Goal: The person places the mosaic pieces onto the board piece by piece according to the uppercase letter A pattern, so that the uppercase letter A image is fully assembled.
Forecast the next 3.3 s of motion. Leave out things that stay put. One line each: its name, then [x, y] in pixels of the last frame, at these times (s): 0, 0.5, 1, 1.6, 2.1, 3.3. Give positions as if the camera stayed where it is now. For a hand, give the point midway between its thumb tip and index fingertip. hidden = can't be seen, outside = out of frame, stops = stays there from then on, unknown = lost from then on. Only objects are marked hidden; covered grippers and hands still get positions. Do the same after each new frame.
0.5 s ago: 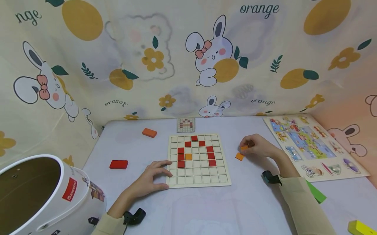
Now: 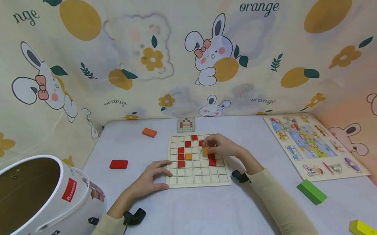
small orange square mosaic tile: [206, 151] [195, 155] stops
small orange square mosaic tile: [239, 156] [239, 156] [239, 156] [239, 156] [241, 157] [204, 155]
right hand: [209, 149] [197, 154] [199, 154] [235, 153] [241, 156] [206, 152]

